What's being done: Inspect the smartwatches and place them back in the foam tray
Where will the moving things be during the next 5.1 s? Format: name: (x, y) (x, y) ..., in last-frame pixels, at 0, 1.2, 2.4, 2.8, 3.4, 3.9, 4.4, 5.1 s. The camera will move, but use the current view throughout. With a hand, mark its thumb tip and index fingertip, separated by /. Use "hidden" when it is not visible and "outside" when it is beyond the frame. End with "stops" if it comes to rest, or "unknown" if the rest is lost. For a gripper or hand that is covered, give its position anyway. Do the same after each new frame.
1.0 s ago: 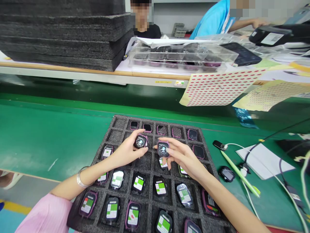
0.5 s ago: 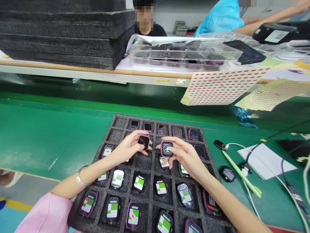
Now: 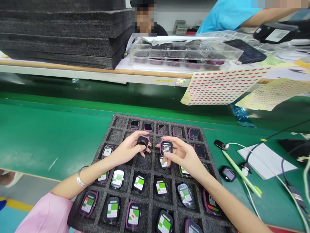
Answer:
purple smartwatch: hidden (179, 137) (164, 147) stops
left hand: (147, 147)/(150, 134) (149, 150)/(153, 135) (149, 153)/(153, 142) (147, 151)/(151, 140) (147, 148)/(151, 137) (144, 146)/(148, 136) (145, 146)/(147, 132) (144, 145)/(151, 135)
right hand: (164, 153)/(163, 138) (177, 133)/(172, 132) (167, 148)/(160, 138) (166, 151)/(158, 141) (165, 150)/(158, 139) (166, 149)/(160, 138) (167, 148)/(159, 138) (166, 148)/(159, 133)

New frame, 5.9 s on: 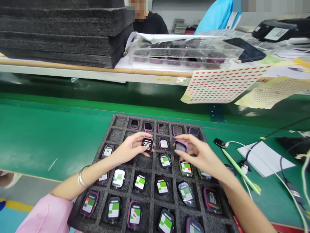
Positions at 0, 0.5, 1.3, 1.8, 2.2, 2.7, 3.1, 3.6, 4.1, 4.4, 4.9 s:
purple smartwatch: (147, 145) (146, 146) (132, 134) (129, 137) stops
purple smartwatch: (181, 147) (186, 143) (182, 148) stops
purple smartwatch: hidden hidden (198, 150) (196, 149) (199, 142) (175, 134) (175, 144) (172, 145) stops
purple smartwatch: (135, 124) (135, 124) (135, 124) (135, 123) (136, 125) (142, 133) (139, 137) (139, 140) stops
left hand: (149, 147)/(152, 136) (152, 144)/(152, 137) (135, 139)/(135, 128) (137, 123)/(133, 124) (140, 120)/(136, 124) (149, 133)/(151, 126) (144, 142)/(147, 129) (144, 143)/(148, 129) (142, 143)/(146, 130) stops
right hand: (176, 152)/(174, 140) (184, 149)/(181, 133) (199, 147)/(198, 145) (192, 149)/(198, 148) (196, 142)/(196, 135) (180, 132)/(170, 122) (179, 142)/(169, 132) (176, 146)/(166, 134) (175, 147)/(166, 135) stops

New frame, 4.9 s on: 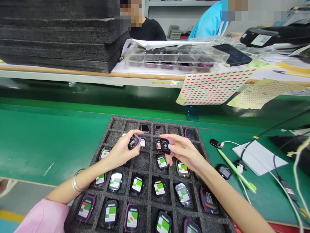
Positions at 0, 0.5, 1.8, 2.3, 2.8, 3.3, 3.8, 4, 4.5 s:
purple smartwatch: (166, 146) (166, 146) (165, 146) (167, 149) (194, 149) (196, 151) (196, 151) (196, 151) hidden
purple smartwatch: (134, 142) (132, 140) (141, 143) (141, 142) (141, 144) (141, 142) (129, 125) hidden hidden
purple smartwatch: (189, 134) (189, 134) (189, 134) (189, 134) (189, 134) (190, 134) (197, 132) (193, 131) (173, 138)
left hand: (138, 145)/(143, 133) (137, 142)/(141, 130) (142, 144)/(147, 134) (143, 145)/(147, 131) (147, 144)/(148, 134) (148, 148)/(147, 131) (137, 128)/(133, 121) (148, 128)/(144, 128) (151, 124)/(151, 127)
right hand: (168, 146)/(161, 136) (169, 146)/(161, 136) (166, 145)/(159, 132) (165, 158)/(162, 134) (193, 153)/(190, 140) (186, 132)/(187, 131) (191, 128)/(191, 130) (189, 125)/(183, 120) (174, 134)/(167, 123)

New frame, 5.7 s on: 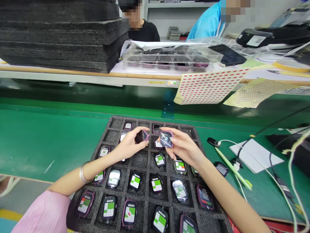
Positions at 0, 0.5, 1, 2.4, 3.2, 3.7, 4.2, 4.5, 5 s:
purple smartwatch: (166, 138) (164, 139) (163, 141) (163, 143) (163, 140) (165, 140) (165, 141) (190, 132) hidden
left hand: (148, 141)/(149, 130) (146, 142)/(148, 130) (145, 142)/(148, 131) (145, 141)/(148, 129) (147, 139)/(141, 131) (140, 141)/(146, 129) (146, 143)/(145, 131) (145, 141)/(142, 134) (145, 143)/(142, 134)
right hand: (170, 139)/(161, 128) (169, 140)/(160, 129) (165, 142)/(158, 132) (164, 143)/(156, 134) (167, 135)/(158, 127) (165, 140)/(159, 126) (162, 150)/(159, 129) (183, 136)/(183, 127) (173, 130)/(171, 130)

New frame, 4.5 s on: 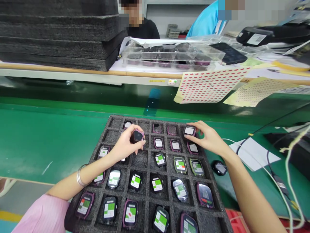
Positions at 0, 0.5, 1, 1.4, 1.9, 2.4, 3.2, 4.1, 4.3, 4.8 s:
purple smartwatch: (172, 130) (173, 131) (170, 127) (162, 136) (161, 141) (161, 142) (161, 142) (161, 144) (161, 142) (161, 139)
left hand: (146, 141)/(142, 133) (145, 143)/(142, 133) (142, 141)/(140, 133) (143, 141)/(141, 133) (142, 141)/(142, 134) (140, 143)/(142, 137) (141, 142)/(141, 136) (139, 141)/(140, 135) (144, 141)/(140, 129) (141, 142)/(145, 129)
right hand: (184, 135)/(184, 126) (173, 129)/(171, 130) (168, 123)/(165, 122) (167, 134)/(160, 124) (165, 142)/(155, 131) (163, 144)/(154, 133) (163, 143)/(154, 133) (163, 144)/(153, 134) (163, 143)/(154, 131) (163, 141)/(156, 128)

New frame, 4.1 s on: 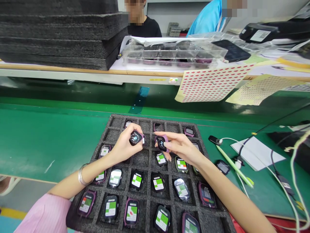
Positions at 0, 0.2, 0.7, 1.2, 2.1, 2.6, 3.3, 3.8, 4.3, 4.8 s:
purple smartwatch: (136, 137) (136, 135) (140, 137) (142, 139) (142, 136) (138, 132) (137, 133) (138, 135) stops
purple smartwatch: (157, 127) (157, 127) (157, 127) (157, 127) (157, 127) (157, 127) (158, 131) (158, 135) (159, 137) (158, 140)
purple smartwatch: (162, 142) (162, 141) (163, 138) (163, 141) (173, 129) hidden hidden hidden (172, 127) (172, 127)
left hand: (140, 140)/(141, 134) (145, 141)/(141, 128) (142, 141)/(146, 128) (143, 146)/(146, 132) (148, 143)/(146, 124) (146, 137)/(143, 124) (143, 138)/(144, 125) (144, 140)/(144, 127) stops
right hand: (164, 143)/(154, 133) (164, 142)/(155, 130) (164, 140)/(157, 127) (162, 139)/(157, 127) (171, 130)/(168, 122) (156, 127)/(157, 125) (163, 129)/(156, 121) (163, 137)/(156, 125) (163, 141)/(156, 129) (161, 142)/(154, 131)

